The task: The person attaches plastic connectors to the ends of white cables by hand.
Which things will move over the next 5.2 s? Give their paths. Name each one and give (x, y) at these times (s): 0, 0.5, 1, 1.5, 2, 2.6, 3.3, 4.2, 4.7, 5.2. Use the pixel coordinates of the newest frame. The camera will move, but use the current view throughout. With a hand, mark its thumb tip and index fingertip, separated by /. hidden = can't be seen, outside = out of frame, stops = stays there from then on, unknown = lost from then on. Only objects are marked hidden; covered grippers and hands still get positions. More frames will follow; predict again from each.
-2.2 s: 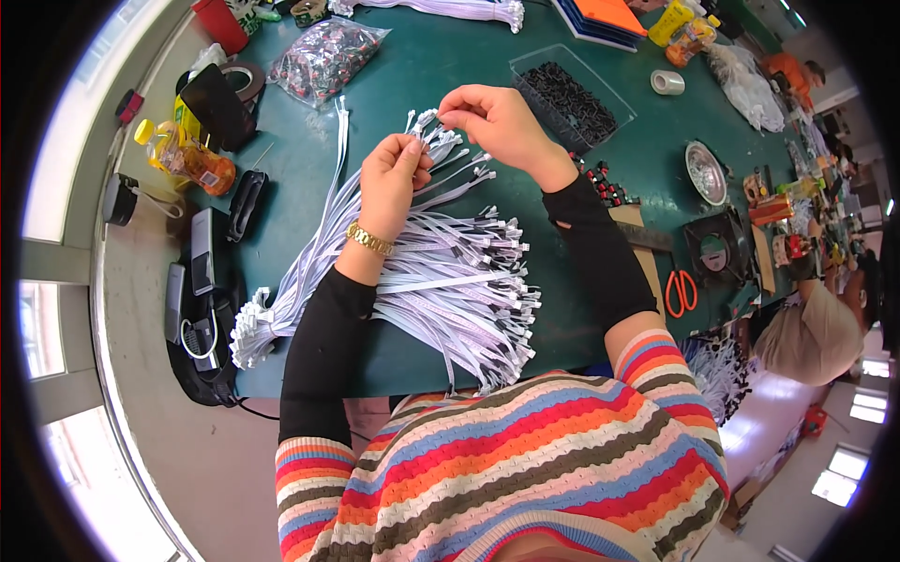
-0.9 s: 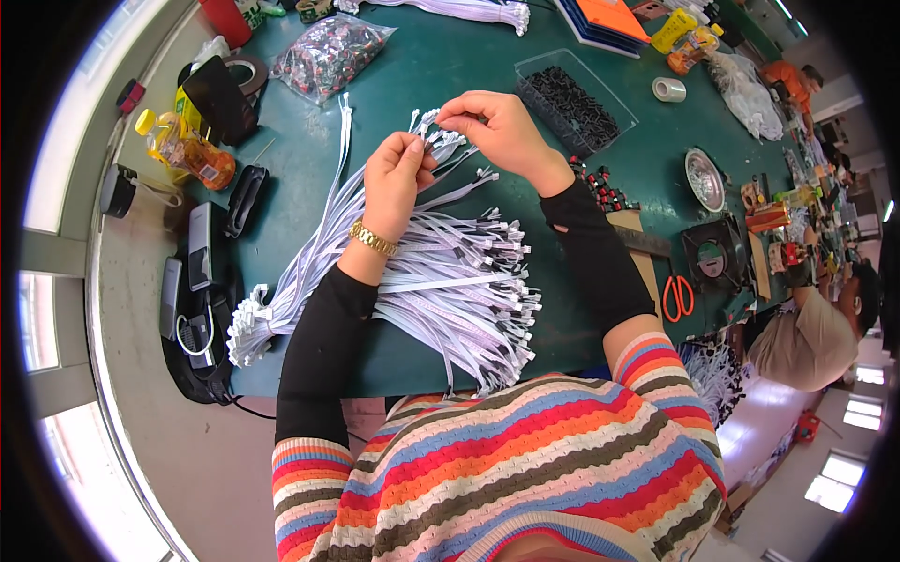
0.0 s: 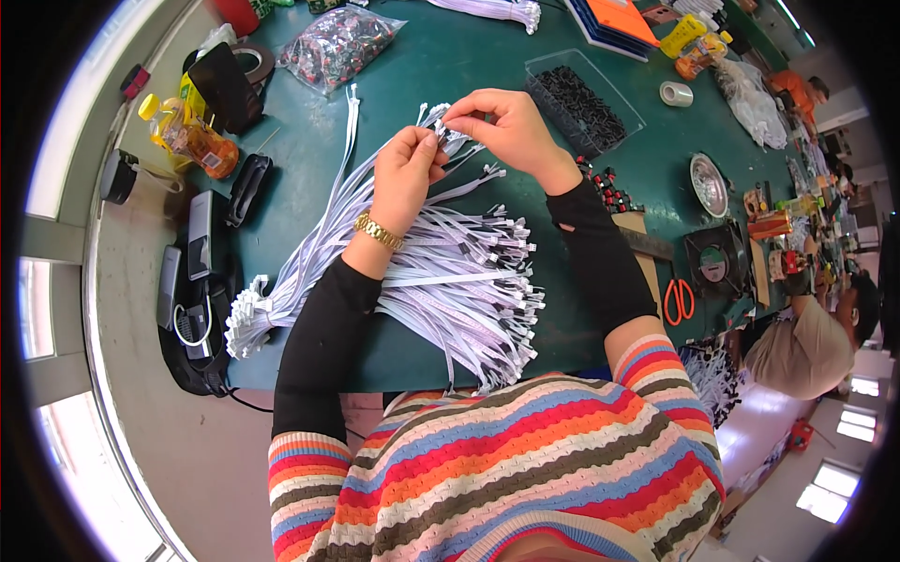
white flat cable: (440, 129) (439, 136) (441, 132) (439, 135) (436, 131) (447, 129) (463, 164) (454, 146) (467, 177) (467, 177)
small black plastic connector: (442, 124) hidden hidden hidden (439, 136) (449, 136) (463, 167) (451, 147) hidden hidden
left hand: (432, 134)/(440, 145) (430, 141)/(411, 117) (428, 140)/(388, 103) (430, 136)/(429, 158) (428, 129)/(435, 150) (452, 145)/(439, 152) (464, 179)/(459, 185) (452, 156)/(449, 152) (444, 150)/(446, 155) (435, 141)/(437, 140)
right hand: (456, 122)/(449, 118) (447, 139)/(435, 104) (450, 135)/(446, 122) (443, 143)/(442, 142) (448, 134)/(441, 131) (459, 133)/(456, 127) (474, 162)/(471, 152) (472, 136)/(462, 133) (567, 124)/(568, 111) (573, 106)/(579, 103)

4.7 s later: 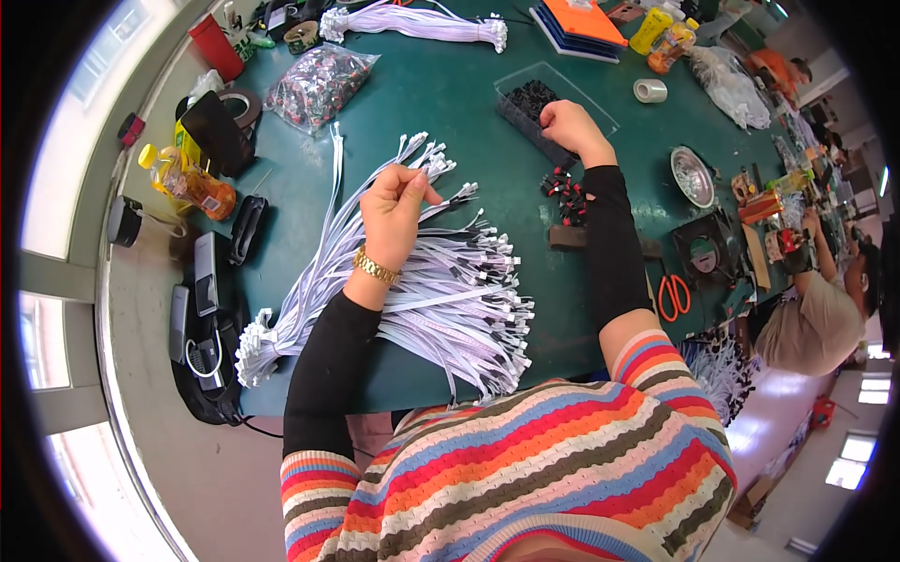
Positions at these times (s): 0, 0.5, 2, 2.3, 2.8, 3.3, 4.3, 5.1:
white flat cable: hidden hidden (408, 153) (409, 152) (411, 159) (418, 159) (423, 164) (420, 170)
small black plastic connector: hidden (543, 118) (416, 144) (416, 142) (416, 156) (428, 140) (424, 157) (423, 172)
left hand: (423, 178)/(426, 182) (413, 170)/(416, 169) (409, 167)/(411, 173) (408, 167)/(409, 172) (407, 168)/(410, 175) (408, 174)/(408, 187) (426, 177)/(421, 185) (438, 182)/(426, 188)
right hand: (544, 137)/(544, 123) (548, 117)/(554, 114) (430, 142)/(423, 140) (429, 142)/(424, 139) (429, 152)/(425, 149) (440, 143)/(431, 134) (435, 154)/(434, 150) (435, 173)/(429, 167)

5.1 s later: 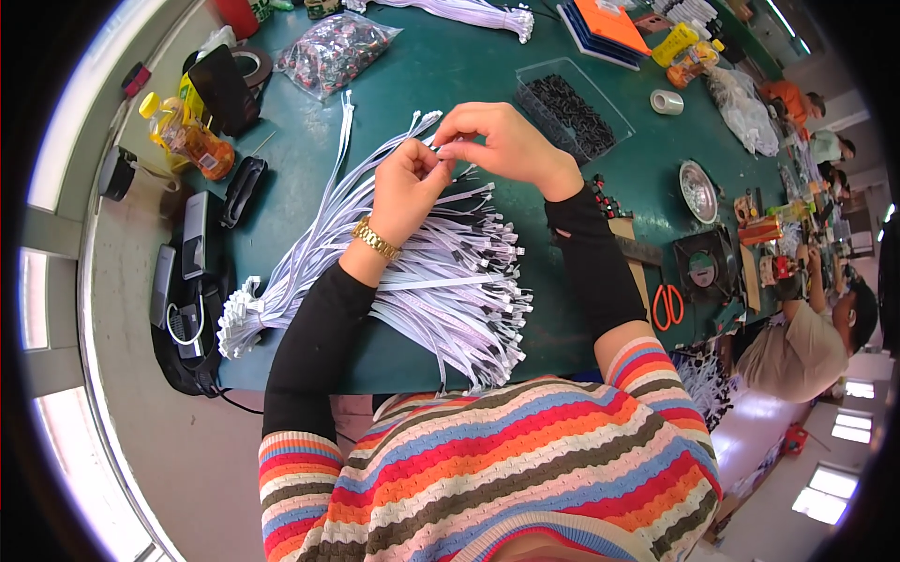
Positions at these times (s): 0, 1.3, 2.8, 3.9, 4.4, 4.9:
left hand: (450, 163)/(436, 167) (454, 156)/(442, 166) (437, 151)/(438, 149) (420, 154)/(420, 156) (426, 151)/(429, 156) (426, 149)/(429, 156)
right hand: (449, 152)/(444, 145) (455, 146)/(459, 142) (565, 97)/(571, 89) (551, 115)/(552, 111) (559, 104)/(559, 105) (473, 139)/(479, 136)

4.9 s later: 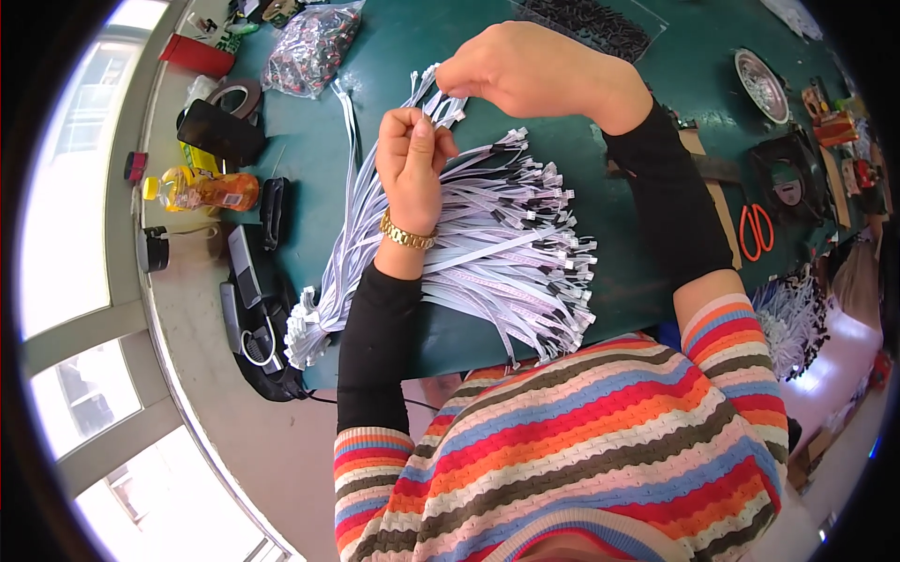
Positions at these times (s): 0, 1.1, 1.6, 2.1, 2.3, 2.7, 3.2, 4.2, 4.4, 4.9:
small black plastic connector: hidden hidden hidden hidden hidden hidden (568, 15) (417, 81) (422, 77) hidden
left hand: (420, 117)/(429, 122) (430, 115)/(435, 121) (398, 120)/(406, 126) (406, 115)/(414, 122) (409, 116)/(415, 124) (413, 115)/(418, 122) (416, 115)/(420, 122) (417, 116)/(422, 123) stops
right hand: (465, 88)/(472, 83) (455, 117)/(469, 109) (562, 27)/(560, 23) (579, 45)/(574, 38) (597, 44)/(593, 38) (585, 46)/(585, 39) (572, 27)/(573, 19) (423, 81)/(425, 69) (425, 79)/(428, 65) (431, 88)/(419, 67)

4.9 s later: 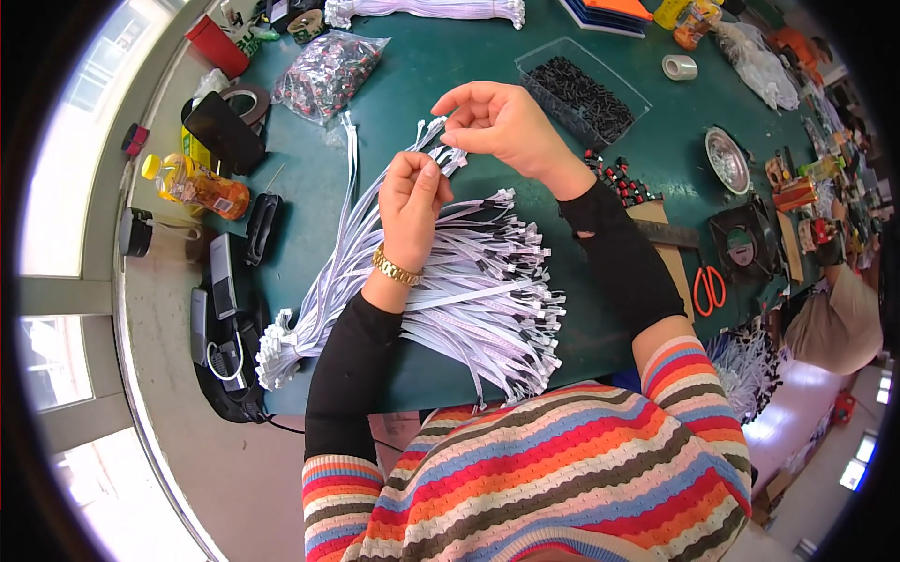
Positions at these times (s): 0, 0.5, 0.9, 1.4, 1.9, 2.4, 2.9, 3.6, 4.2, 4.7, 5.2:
white flat cable: hidden hidden hidden hidden (429, 144) (423, 151) (425, 155) (439, 162) (452, 160) (449, 155) (437, 162)
white flat cable: (352, 192) (352, 192) (355, 217) (355, 188) stops
small black plastic connector: hidden hidden hidden hidden (434, 124) (426, 140) (429, 155) (436, 162) (443, 168) (441, 163) (434, 167)
left hand: (431, 161)/(436, 169) (426, 162)/(429, 169) (420, 165)/(424, 165) (421, 157)/(427, 165) (423, 162)/(428, 169) (421, 163)/(425, 170) (421, 161)/(423, 167) (438, 167)/(433, 174) (446, 173)/(438, 177) (443, 173)/(436, 174) (439, 170)/(431, 176)
right hand: (448, 138)/(439, 116) (471, 119)/(466, 108) (358, 146)/(353, 139) (367, 126)/(367, 122) (443, 120)/(438, 117) (432, 131)/(426, 133) (435, 149)/(432, 147) (446, 161)/(444, 151) (457, 165)/(447, 158) (455, 162)/(449, 151) (442, 165)/(443, 158)

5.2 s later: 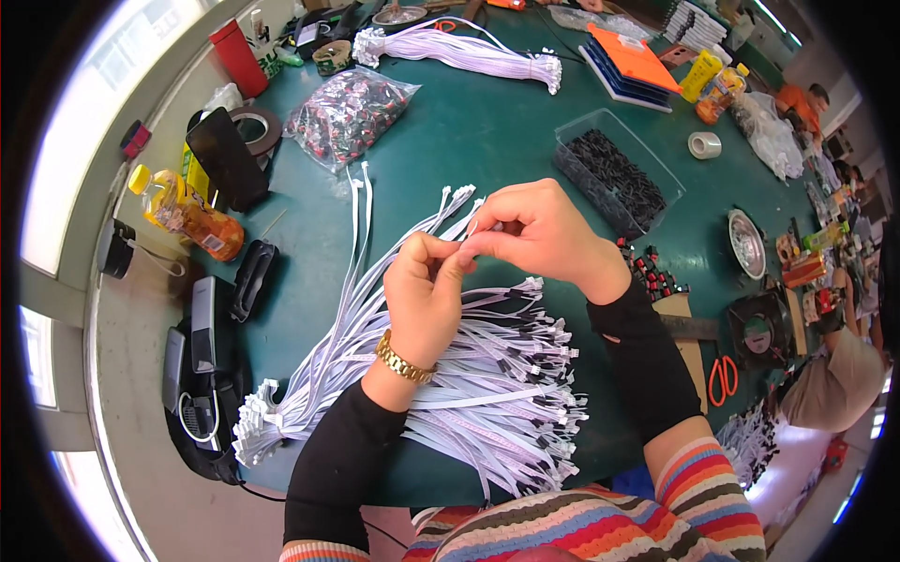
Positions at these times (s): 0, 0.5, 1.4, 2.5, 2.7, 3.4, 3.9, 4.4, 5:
white flat cable: (465, 242) (477, 240) (484, 238) (468, 240) (476, 239) (460, 244) (485, 241) (488, 248) (477, 299)
small black plastic connector: (461, 247) (468, 239) (489, 243) hidden hidden hidden (483, 241) hidden hidden
left hand: (465, 251)/(455, 256) (470, 249)/(457, 252) (487, 254)/(485, 254) (465, 241)/(467, 243) (467, 241)/(467, 245) (475, 248)/(477, 253) (475, 248)/(476, 255) (464, 252)/(450, 245) (442, 237)/(433, 235)
right hand: (473, 248)/(474, 238) (474, 228)/(477, 221) (495, 240)/(500, 231) (478, 246)/(491, 236) (481, 244)/(496, 238) (478, 256)/(492, 249) (493, 237)/(512, 232) (491, 227)/(503, 216) (496, 296)/(488, 293)

